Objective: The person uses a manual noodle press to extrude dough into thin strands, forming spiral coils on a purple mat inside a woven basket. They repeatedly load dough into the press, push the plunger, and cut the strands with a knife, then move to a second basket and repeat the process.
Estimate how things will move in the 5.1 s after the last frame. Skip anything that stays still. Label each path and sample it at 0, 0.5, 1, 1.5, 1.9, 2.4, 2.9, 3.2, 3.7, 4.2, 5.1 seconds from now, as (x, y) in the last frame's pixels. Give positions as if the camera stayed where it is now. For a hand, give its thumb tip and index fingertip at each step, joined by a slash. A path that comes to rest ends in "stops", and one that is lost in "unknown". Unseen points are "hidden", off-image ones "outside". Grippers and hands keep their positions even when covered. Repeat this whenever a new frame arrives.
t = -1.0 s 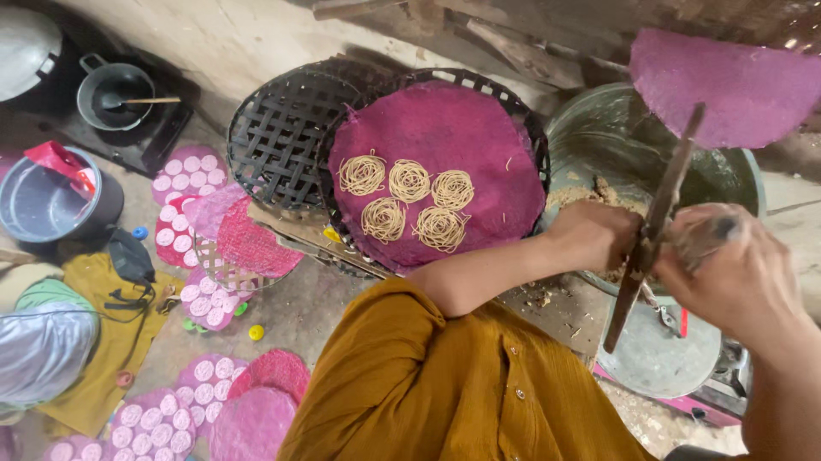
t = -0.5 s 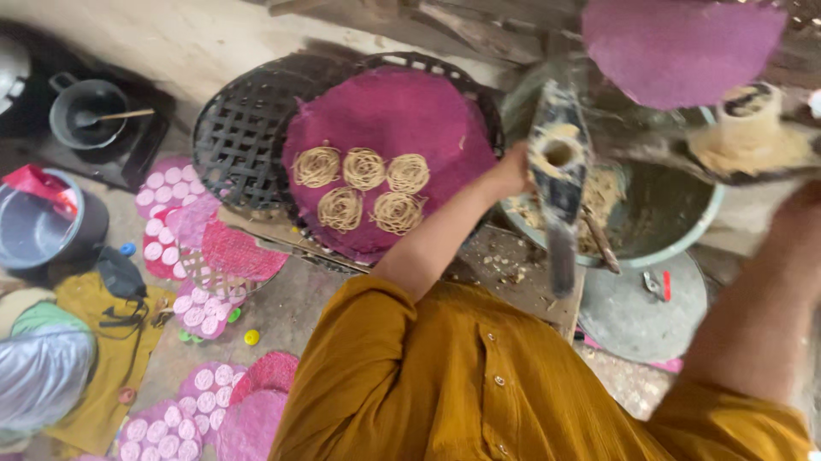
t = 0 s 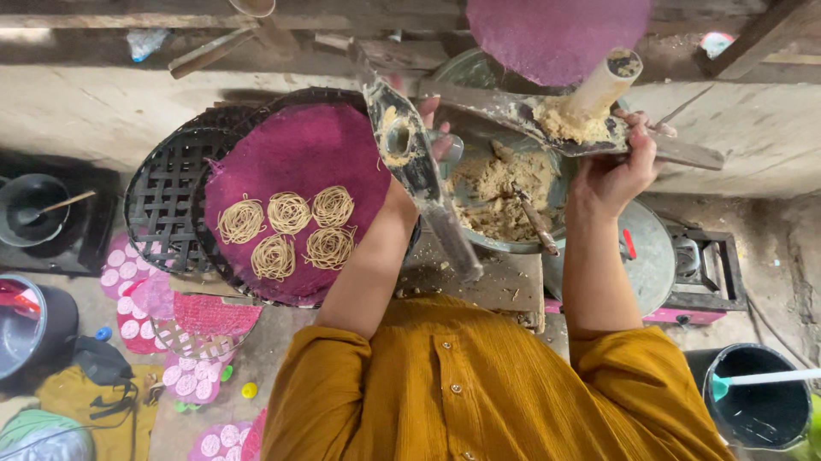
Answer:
black noodle press barrel with handles: (407, 154) (399, 141) (374, 150) (361, 157) (372, 156) (367, 168) (377, 175) (449, 171) (465, 170) (474, 153) (476, 151)
white noodle press plunger with wooden handles: (584, 115) (508, 127) (481, 136) (464, 141) (475, 149) (473, 158) (439, 209) (486, 210) (500, 201) (509, 195) (516, 194)
wooden-handled dough spatula: (535, 220) (527, 199) (543, 192) (558, 185) (557, 185) (563, 172) (569, 156) (570, 127) (593, 109) (589, 79) (517, 156)
lump of beige dough: hidden hidden hidden hidden hidden hidden (503, 163) (495, 146) (464, 136) (483, 132) (484, 126)
left hand: (458, 138)/(422, 93) (430, 135)/(426, 108) (397, 130)/(402, 112) (385, 145)/(389, 117) (399, 146)/(403, 119) (397, 154)/(403, 134) (400, 184)/(394, 153) (447, 173)/(444, 140) (455, 158)/(448, 144) (461, 153)/(457, 139) (476, 146)/(471, 120)
right hand: (632, 130)/(649, 123) (531, 219)/(535, 212) (510, 214)/(508, 210) (558, 188)/(566, 187) (545, 198)/(536, 190) (512, 219)/(510, 214) (572, 169)/(565, 159) (582, 148)/(572, 129) (522, 142)/(500, 121) (568, 106)/(577, 88) (545, 174)/(549, 170)

